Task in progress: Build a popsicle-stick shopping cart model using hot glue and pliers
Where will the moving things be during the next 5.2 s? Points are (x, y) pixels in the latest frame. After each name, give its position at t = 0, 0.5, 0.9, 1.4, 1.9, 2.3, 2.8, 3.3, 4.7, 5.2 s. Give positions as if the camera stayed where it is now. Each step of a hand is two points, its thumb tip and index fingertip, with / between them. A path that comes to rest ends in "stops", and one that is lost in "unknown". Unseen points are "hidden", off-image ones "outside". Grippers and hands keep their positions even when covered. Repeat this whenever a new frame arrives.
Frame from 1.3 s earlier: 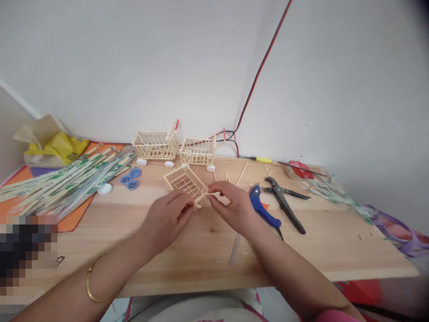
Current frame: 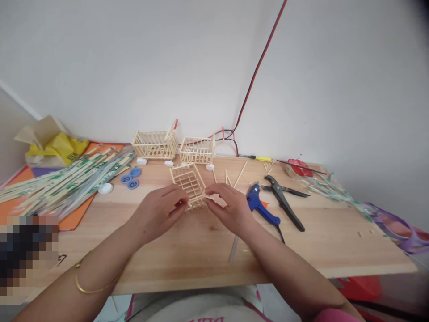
left hand: (184, 203)/(187, 206) (182, 204)/(186, 207) (181, 204)/(185, 207) (182, 204)/(185, 207) (181, 204)/(188, 198) (181, 206)/(181, 190) (169, 191)/(173, 192) (130, 172)/(154, 171) unknown
right hand: (208, 200)/(206, 196) (209, 201)/(206, 197) (210, 200)/(204, 199) (209, 201)/(206, 198) (211, 201)/(207, 196) (212, 200)/(207, 195) (214, 200)/(208, 193) (214, 201)/(212, 189) (225, 190)/(223, 186) (223, 192)/(220, 188)

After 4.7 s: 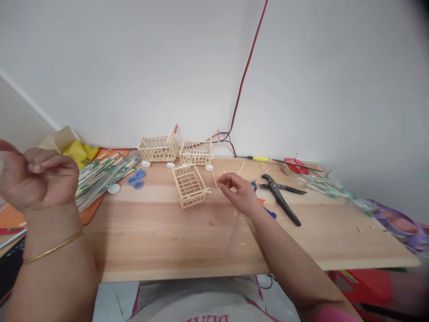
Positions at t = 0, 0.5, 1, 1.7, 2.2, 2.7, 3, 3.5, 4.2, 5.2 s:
wooden stick cart basket without wheels: (190, 186) (190, 186) (190, 186) (190, 186) (191, 186) (192, 188) (193, 188) (193, 188) (193, 188) (191, 198)
right hand: (222, 186)/(219, 183) (220, 188)/(217, 185) (218, 188)/(216, 185) (210, 195)/(207, 189) (206, 197)/(204, 194) (206, 198)/(202, 198) (206, 199)/(203, 197) (206, 201)/(205, 192) (212, 198)/(209, 194) (226, 176)/(222, 181)

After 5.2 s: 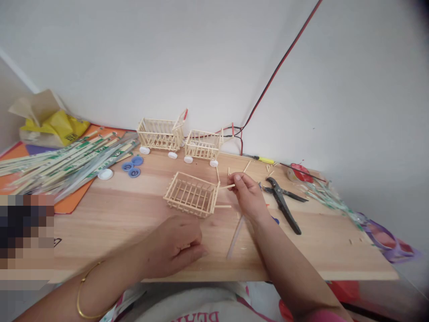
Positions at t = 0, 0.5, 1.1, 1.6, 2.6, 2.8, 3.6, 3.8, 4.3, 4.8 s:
wooden stick cart basket without wheels: (192, 194) (193, 195) (192, 195) (197, 197) (197, 225) (192, 228) (190, 228) stops
black cutting pliers: (281, 199) (281, 199) (281, 199) (281, 199) (281, 199) (281, 199) (281, 199) (283, 199) (276, 194) (255, 184)
left hand: (205, 245)/(191, 253) (168, 203)/(166, 219) (177, 214)/(169, 167) (179, 217)/(180, 176) (215, 198)/(216, 187) (219, 194)/(219, 192) (208, 189)/(207, 188) (209, 188)/(207, 188) (210, 188)/(210, 186) (214, 187)/(212, 188)
right hand: (236, 176)/(230, 180) (247, 173)/(239, 176) (217, 227)/(215, 195) unknown

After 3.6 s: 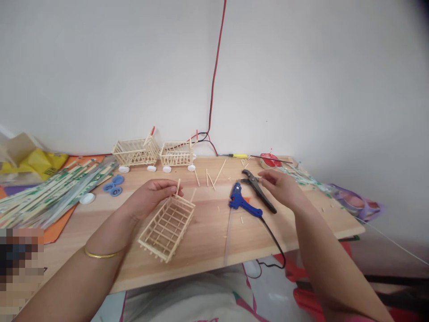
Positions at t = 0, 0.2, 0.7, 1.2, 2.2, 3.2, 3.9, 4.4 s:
black cutting pliers: (257, 187) (258, 187) (254, 185) (228, 179) (200, 187) stops
left hand: (179, 190)/(181, 190) (180, 189)/(181, 190) (180, 188)/(183, 188) (183, 186)/(185, 189) (183, 188)/(184, 195) (183, 188)/(184, 196) stops
right hand: (260, 180)/(257, 177) (267, 180)/(265, 176) (257, 196)/(259, 182) (234, 193)/(224, 180) (209, 195)/(199, 187) (202, 197)/(205, 193) (202, 199)/(206, 194) (202, 202)/(203, 192)

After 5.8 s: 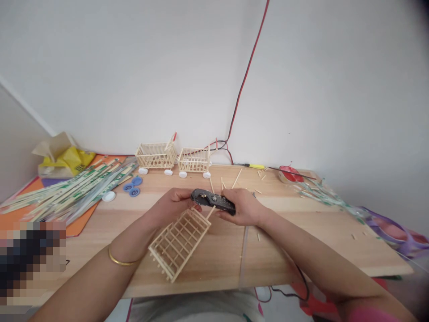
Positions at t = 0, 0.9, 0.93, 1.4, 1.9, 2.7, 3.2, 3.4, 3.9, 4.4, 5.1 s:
black cutting pliers: (215, 200) (224, 195) (224, 195) (223, 198) (216, 200) (215, 200) (225, 187) (246, 184) (272, 193) (275, 200) (275, 200)
left hand: (201, 203)/(202, 208) (199, 199)/(203, 201) (199, 199)/(203, 201) (202, 200)/(203, 202) (203, 201)/(203, 204) (201, 201)/(202, 203) (200, 200)/(202, 205) (196, 198)/(201, 202) (195, 212)/(196, 213) (197, 206)/(198, 208) (194, 200)/(200, 201)
right hand: (217, 214)/(223, 206) (224, 210)/(226, 202) (224, 210)/(226, 202) (224, 214)/(223, 204) (223, 215)/(219, 203) (219, 215)/(227, 208) (226, 205)/(230, 194) (245, 199)/(250, 189) (269, 201)/(277, 190) (257, 195)/(257, 189) (207, 235)/(208, 230)

